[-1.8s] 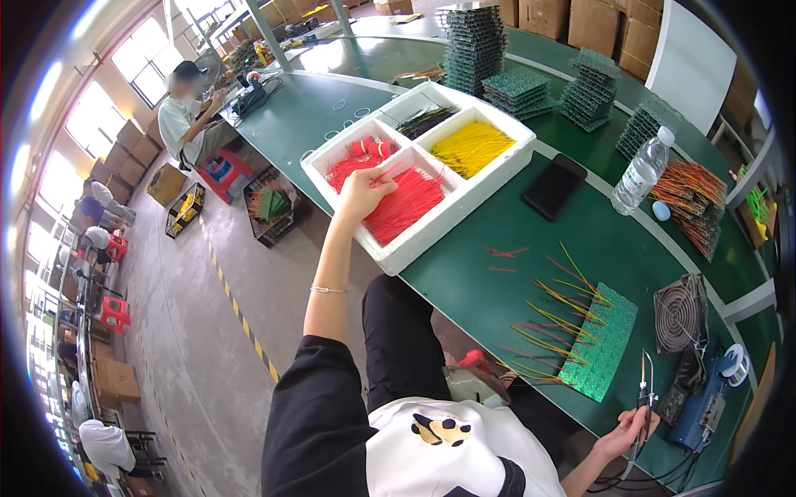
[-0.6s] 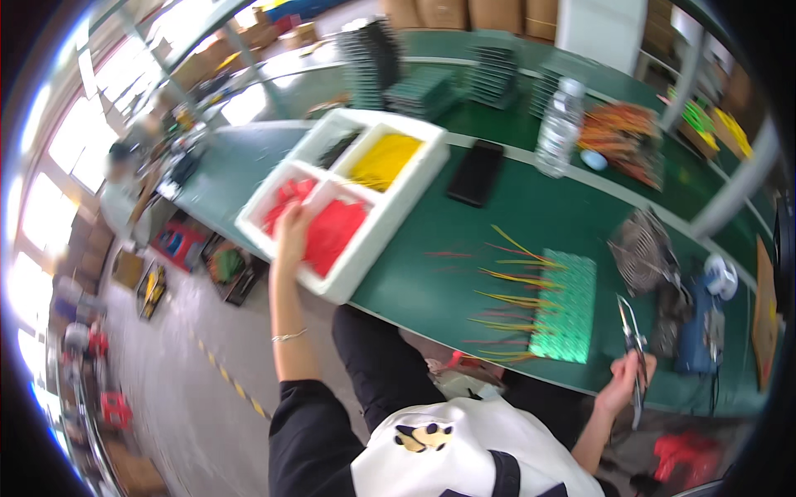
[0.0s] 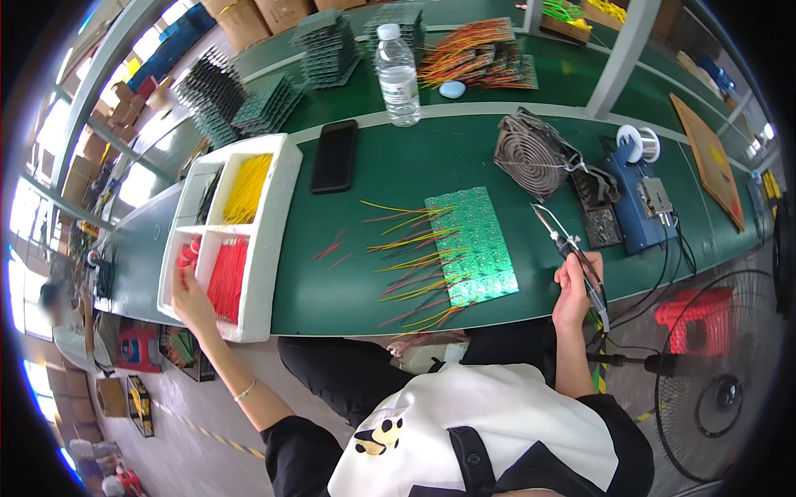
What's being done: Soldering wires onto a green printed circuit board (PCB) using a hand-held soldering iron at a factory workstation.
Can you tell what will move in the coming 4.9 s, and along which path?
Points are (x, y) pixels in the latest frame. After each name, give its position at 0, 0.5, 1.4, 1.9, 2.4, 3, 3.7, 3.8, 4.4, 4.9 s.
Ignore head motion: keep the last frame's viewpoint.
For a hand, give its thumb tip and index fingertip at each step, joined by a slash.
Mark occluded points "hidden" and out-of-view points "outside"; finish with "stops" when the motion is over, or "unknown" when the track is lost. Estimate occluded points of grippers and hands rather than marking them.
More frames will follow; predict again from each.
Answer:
soldering iron: (573, 255) (564, 224) (536, 228) (528, 233) (520, 234) (540, 228) (556, 233) (559, 230) (533, 248) (528, 251)
small bunch of short red wires: (188, 265) (374, 185) (412, 207) (412, 210) (413, 210) (415, 210) (360, 181) (380, 187) (431, 232) (433, 232)
left hand: (188, 267)/(189, 270) (367, 204)/(367, 204) (414, 210)/(418, 202) (413, 212)/(417, 204) unknown
right hand: (573, 254)/(575, 261) (552, 219)/(561, 224) (521, 222)/(529, 225) (515, 229)/(524, 232) (509, 230)/(517, 234) (535, 224)/(541, 231) (551, 231)/(556, 236) (553, 231)/(558, 235) (525, 249)/(533, 249) (520, 252)/(529, 249)

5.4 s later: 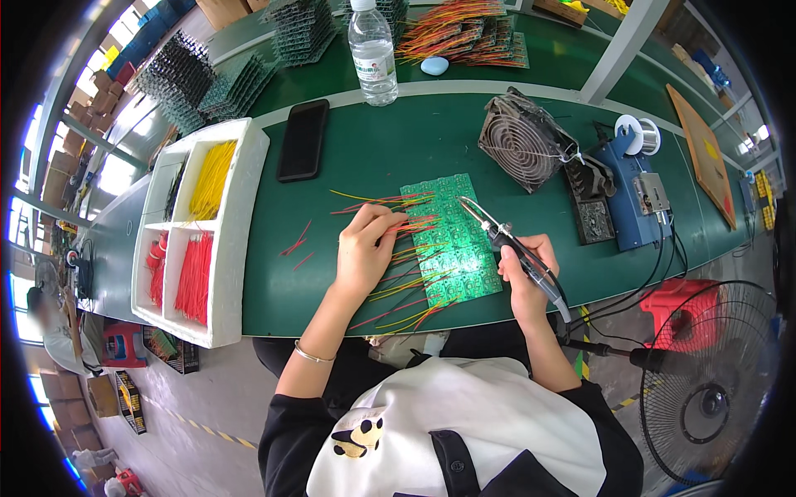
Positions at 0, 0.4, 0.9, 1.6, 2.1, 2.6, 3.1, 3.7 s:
soldering iron: (512, 247) (508, 253) (510, 252) (512, 251) (513, 250) (512, 249) (528, 245) (546, 249)
small bunch of short red wires: (409, 225) (410, 226) (413, 225) (414, 224) (412, 218) (377, 217) (375, 215) (412, 254)
left hand: (395, 225)/(403, 217) (395, 228)/(404, 219) (396, 229)/(405, 219) (396, 226)/(406, 217) (395, 221)/(403, 212) (370, 214)/(373, 209) (373, 223)/(368, 221) (399, 247)/(403, 240)

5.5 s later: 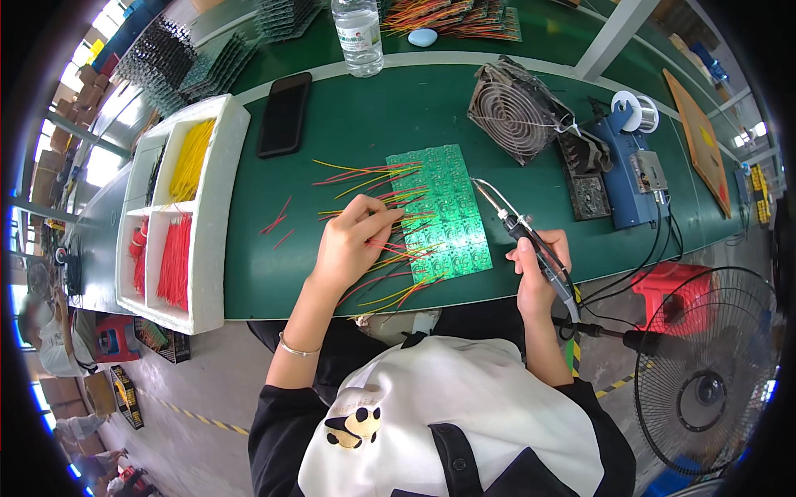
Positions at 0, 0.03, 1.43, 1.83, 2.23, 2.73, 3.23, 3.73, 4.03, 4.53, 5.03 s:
soldering iron: (525, 237) (525, 237) (501, 258) (506, 258) (526, 245) (558, 229) (533, 259) (528, 264) (523, 271) (514, 277) (511, 278)
small bunch of short red wires: (387, 246) (386, 246) (392, 250) (390, 250) (389, 248) (363, 249) (408, 247) stops
left hand: (388, 224)/(398, 215) (387, 225)/(398, 215) (391, 227)/(399, 218) (391, 227)/(400, 218) (390, 225)/(400, 214) (360, 242)/(349, 231) (394, 255)/(391, 251) (393, 254)/(392, 250) (392, 253)/(392, 249) stops
right hand: (522, 240)/(529, 240) (522, 239)/(529, 241) (494, 262)/(505, 264) (500, 260)/(511, 261) (525, 246)/(530, 248) (556, 228)/(559, 231) (532, 261)/(538, 261) (527, 268)/(534, 266) (521, 275)/(530, 273) (511, 282)/(521, 280) (510, 281)/(521, 281)

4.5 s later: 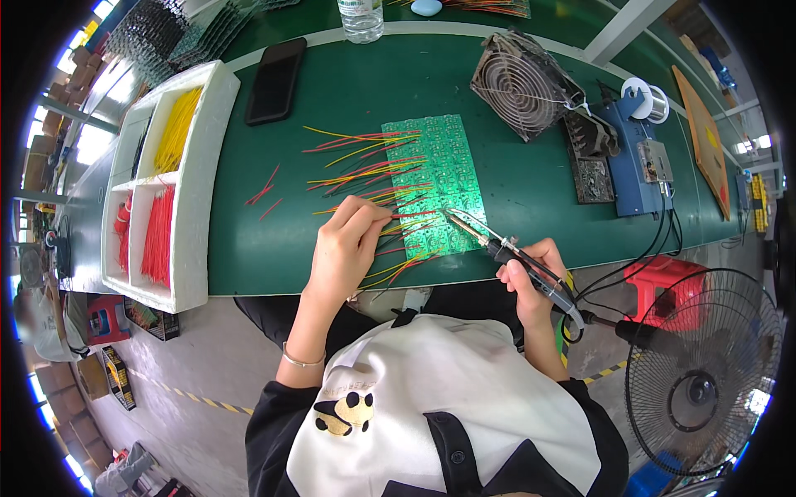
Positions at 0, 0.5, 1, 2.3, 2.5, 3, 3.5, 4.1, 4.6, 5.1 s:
soldering iron: (512, 257) (510, 259) (520, 258) (544, 218) (544, 218) (521, 234) (518, 241) (503, 245) (495, 248) (494, 249)
green circuit board panel with wires: (435, 186) (435, 186) (435, 186) (417, 155) (409, 169) stops
small bunch of short red wires: (405, 216) (405, 216) (405, 216) (453, 231) (437, 224) (397, 206) stops
left hand: (383, 218)/(384, 216) (383, 220)/(384, 217) (384, 220)/(386, 216) (421, 234)/(432, 220) (384, 219)/(389, 212) (371, 215)/(377, 208) unknown
right hand: (510, 262)/(520, 261) (509, 262)/(520, 262) (521, 260)/(529, 261) (544, 221)/(548, 224) (542, 220)/(545, 224) (513, 241)/(523, 238) (511, 245)/(520, 243) (498, 248)/(507, 248) (490, 254)/(501, 251) (489, 254)/(501, 254)

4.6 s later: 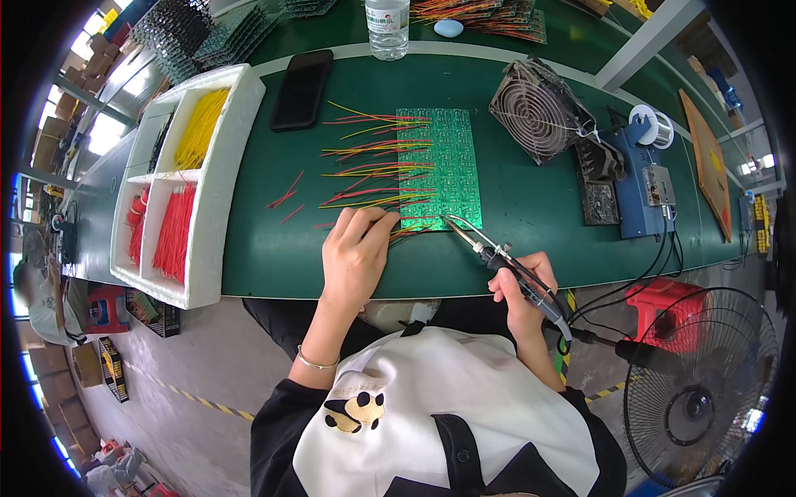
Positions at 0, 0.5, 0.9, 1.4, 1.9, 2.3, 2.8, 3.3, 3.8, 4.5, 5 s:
soldering iron: (506, 265) (505, 265) (510, 264) (555, 223) stops
left hand: (385, 225)/(395, 217) (385, 223)/(395, 215) (386, 222)/(396, 214) (422, 235)/(416, 202) (426, 265)/(423, 233) (271, 195)/(266, 182) (283, 193)/(279, 190) (140, 231)/(139, 226) (129, 235)/(124, 236) (131, 237)/(131, 234) (117, 222)/(118, 217)
right hand: (501, 270)/(512, 268) (501, 270)/(512, 270) (506, 267)/(514, 267) (558, 228)/(558, 232) (562, 222)/(558, 224) (561, 221)/(559, 225) (555, 219)/(554, 224) stops

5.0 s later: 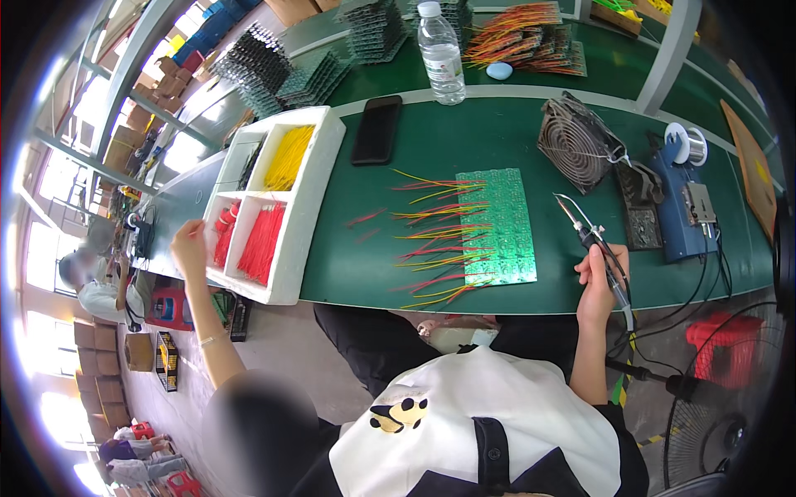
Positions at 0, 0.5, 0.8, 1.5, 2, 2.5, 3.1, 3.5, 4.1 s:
soldering iron: (595, 246) (597, 244) (598, 246) (597, 245) (597, 244) (579, 226) (564, 231) (553, 234) (551, 236)
few loose short red wires: (364, 217) (371, 214) (372, 217) (351, 204) (366, 199) (483, 186) (487, 190) stops
left hand: (207, 225)/(208, 221) (356, 217)/(358, 212) (370, 225)/(366, 218) (351, 213)/(349, 213) (370, 210)/(370, 206) (473, 192)/(477, 188) stops
right hand: (597, 247)/(598, 253) (597, 245)/(599, 251) (598, 247)/(600, 253) (598, 245)/(600, 251) (599, 246)/(601, 251) (572, 223)/(578, 229) (552, 230)/(563, 231) (544, 234)/(554, 234) (541, 235)/(552, 238)

